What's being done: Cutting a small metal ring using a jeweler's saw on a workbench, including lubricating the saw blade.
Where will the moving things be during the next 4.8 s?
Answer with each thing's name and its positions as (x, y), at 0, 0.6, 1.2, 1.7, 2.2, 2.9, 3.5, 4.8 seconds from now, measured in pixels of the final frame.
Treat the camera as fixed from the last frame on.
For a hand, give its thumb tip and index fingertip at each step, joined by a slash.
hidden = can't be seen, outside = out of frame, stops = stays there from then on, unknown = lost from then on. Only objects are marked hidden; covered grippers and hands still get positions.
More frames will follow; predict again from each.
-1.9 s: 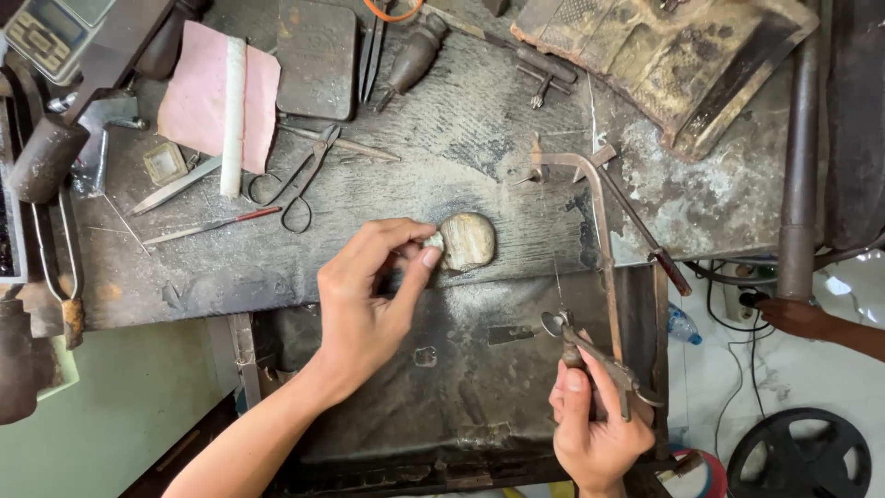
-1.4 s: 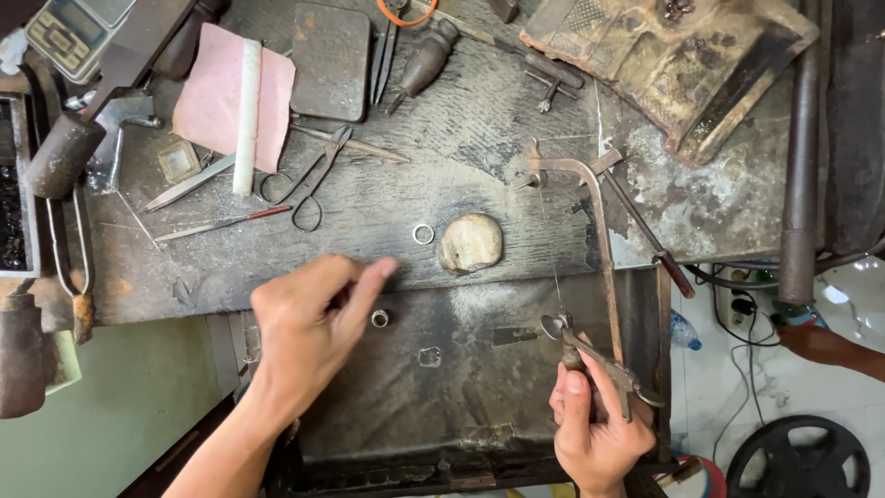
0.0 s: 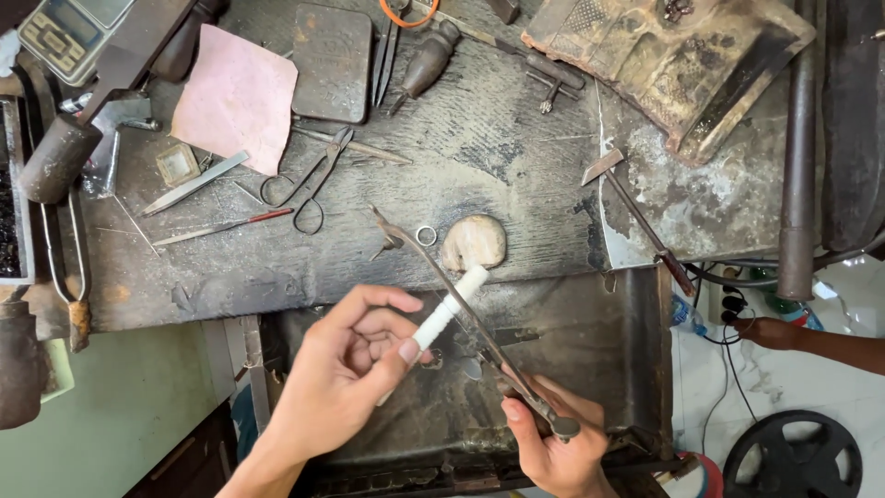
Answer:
jeweler's saw: (477, 325) (475, 330) (526, 306) (562, 293) (542, 283) (533, 282) (528, 287) (535, 310)
white wax stick: (434, 324) (436, 336) (258, 148) (246, 135) stops
small silver ring: (426, 235) (426, 235) (426, 235) (430, 236) (475, 245) stops
left hand: (418, 346)/(420, 311) (410, 361)/(419, 320) (258, 173)/(235, 154) (423, 254)/(437, 227) (476, 256)/(475, 239) (477, 258)/(476, 238) (475, 254)/(477, 249) (474, 249)/(474, 255)
right hand: (511, 402)/(515, 370) (506, 408)/(512, 373) (527, 400)/(531, 372) (547, 386)/(551, 363) (537, 375)/(538, 347) (531, 369)/(530, 342) (529, 369)/(528, 344) (546, 396)/(538, 370)

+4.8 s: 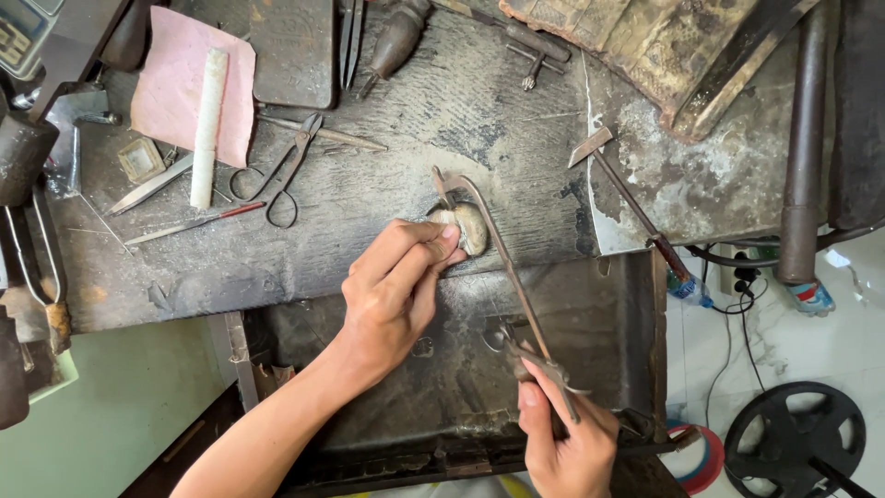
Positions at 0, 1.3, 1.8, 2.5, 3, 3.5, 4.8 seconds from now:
jeweler's saw: (523, 302) (523, 292) (519, 279) (517, 282) (527, 294) (518, 274) (537, 288)
right hand: (532, 390)/(526, 363) (528, 382)/(522, 353) (524, 362)/(520, 336) (524, 362)/(518, 332) (535, 376)/(530, 346) (524, 357)/(517, 328) (540, 374)/(538, 346)

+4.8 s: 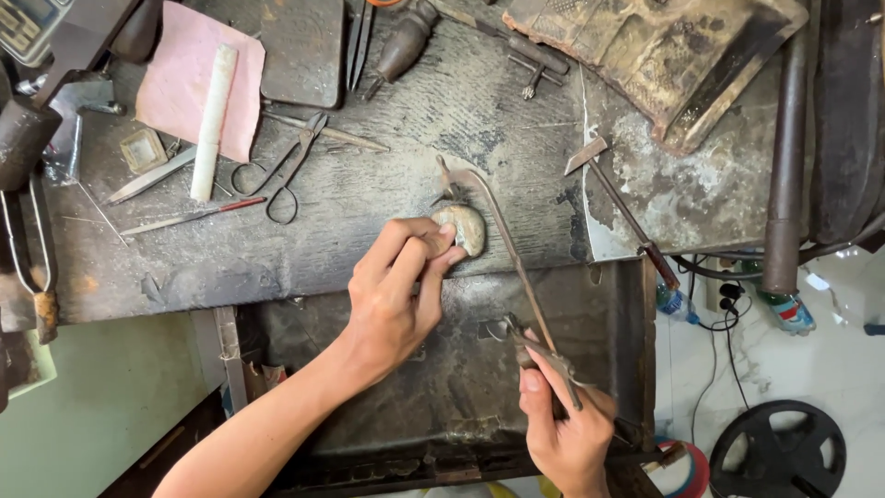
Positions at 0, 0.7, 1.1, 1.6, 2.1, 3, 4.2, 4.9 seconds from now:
jeweler's saw: (531, 293) (518, 283) (512, 274) (526, 293) (516, 278) stops
right hand: (533, 377)/(531, 350) (524, 363)/(520, 336) (522, 356)/(516, 326) (535, 377)/(531, 350) (521, 364)/(517, 335) (524, 357)/(518, 327) stops

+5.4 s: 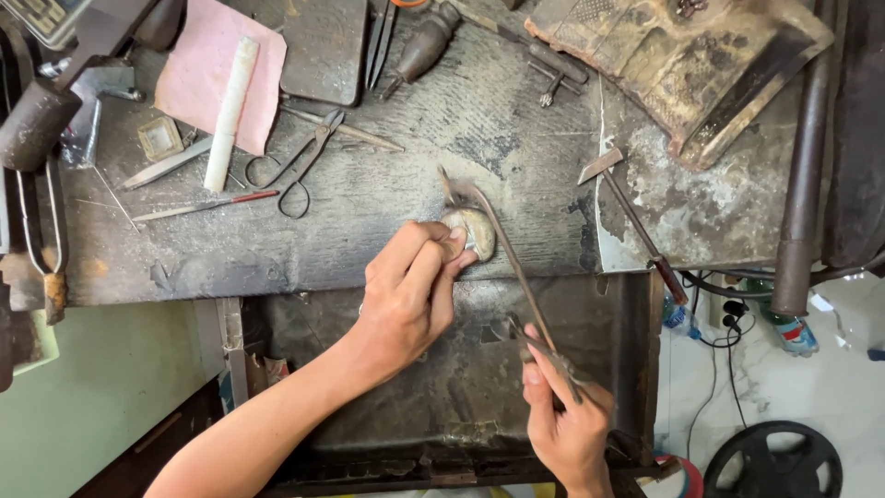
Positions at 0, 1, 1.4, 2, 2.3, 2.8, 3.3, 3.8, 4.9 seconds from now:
jeweler's saw: (530, 296) (522, 282) (528, 295) (621, 294) (653, 292) (651, 287) (649, 286) (640, 285) (638, 290)
small silver ring: (465, 242) (466, 241) (465, 242) (464, 244) (462, 239) (459, 241) (457, 237) (457, 236) (398, 233)
left hand: (465, 247)/(450, 259) (465, 247)/(452, 257) (463, 246)/(451, 258) (464, 249)/(455, 252) (463, 252)/(455, 212) (459, 256)/(445, 210) (455, 253)/(452, 224) (456, 255)/(454, 223) (388, 252)/(402, 212)
right hand: (534, 373)/(530, 343) (528, 366)/(524, 333) (532, 372)/(529, 341) (571, 366)/(577, 334) (585, 366)/(594, 337) stops

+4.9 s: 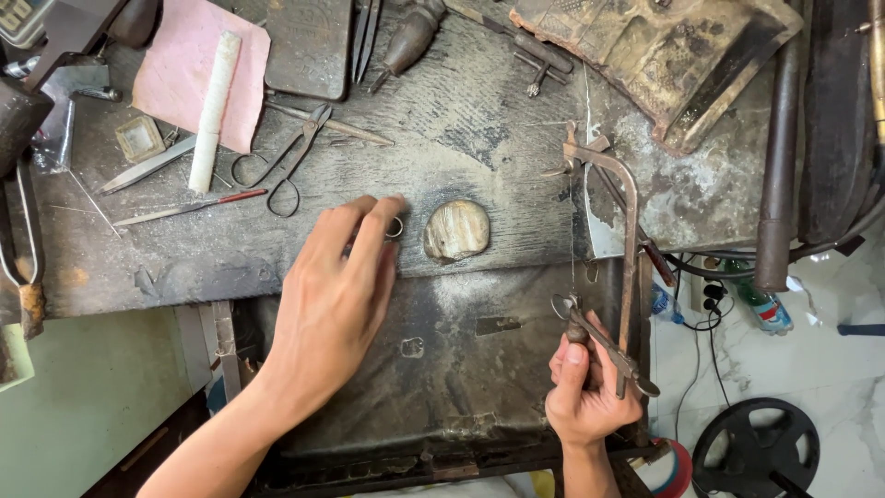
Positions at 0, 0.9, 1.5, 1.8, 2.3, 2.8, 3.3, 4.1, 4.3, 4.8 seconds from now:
jeweler's saw: (628, 274) (621, 278) (508, 297) (481, 307) (527, 284) (565, 273) (563, 266) (488, 261) (486, 257) (476, 257)
white wax stick: (214, 112) (214, 112) (359, 258) (416, 345) (260, 158) (216, 102) stops
small silver ring: (393, 227) (391, 227) (391, 227) (391, 227) (391, 227) (391, 227) (432, 230) (451, 231) stops
left hand: (384, 246)/(396, 205) (230, 138)/(198, 106) (342, 290)/(360, 253) (412, 358)/(428, 327) (260, 184)/(253, 149) (333, 190)/(325, 168) (439, 244)/(436, 219) (454, 239)/(450, 225) (457, 243)/(451, 233) (451, 239)/(447, 233)
right hand: (580, 348)/(587, 319) (574, 351)/(582, 322) (501, 381)/(508, 351) (492, 389)/(494, 362) (512, 381)/(514, 360) (529, 371)/(533, 349) (520, 368)/(547, 326) (504, 349)/(509, 318) (503, 344)/(506, 315) (495, 336)/(502, 308)

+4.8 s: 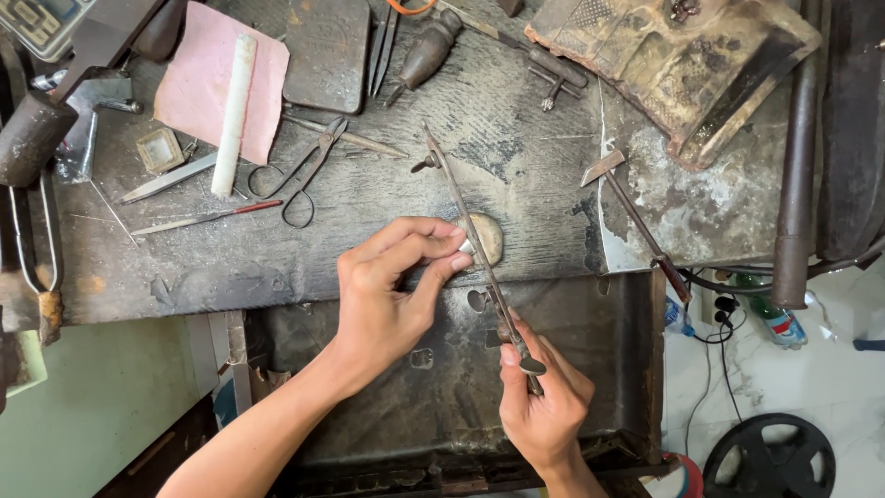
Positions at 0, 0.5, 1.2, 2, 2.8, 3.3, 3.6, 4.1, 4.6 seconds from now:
jeweler's saw: (488, 270) (489, 263) (497, 283) (505, 297) (507, 294) (489, 263) (488, 261) (499, 284) (488, 259)
right hand: (506, 351)/(514, 322) (505, 348)/(512, 321) (516, 366)/(519, 341) (533, 378)/(531, 350) (530, 376)/(531, 354) (514, 351)/(512, 333) (513, 349)/(514, 326) (522, 371)/(523, 343) (514, 348)/(511, 331)

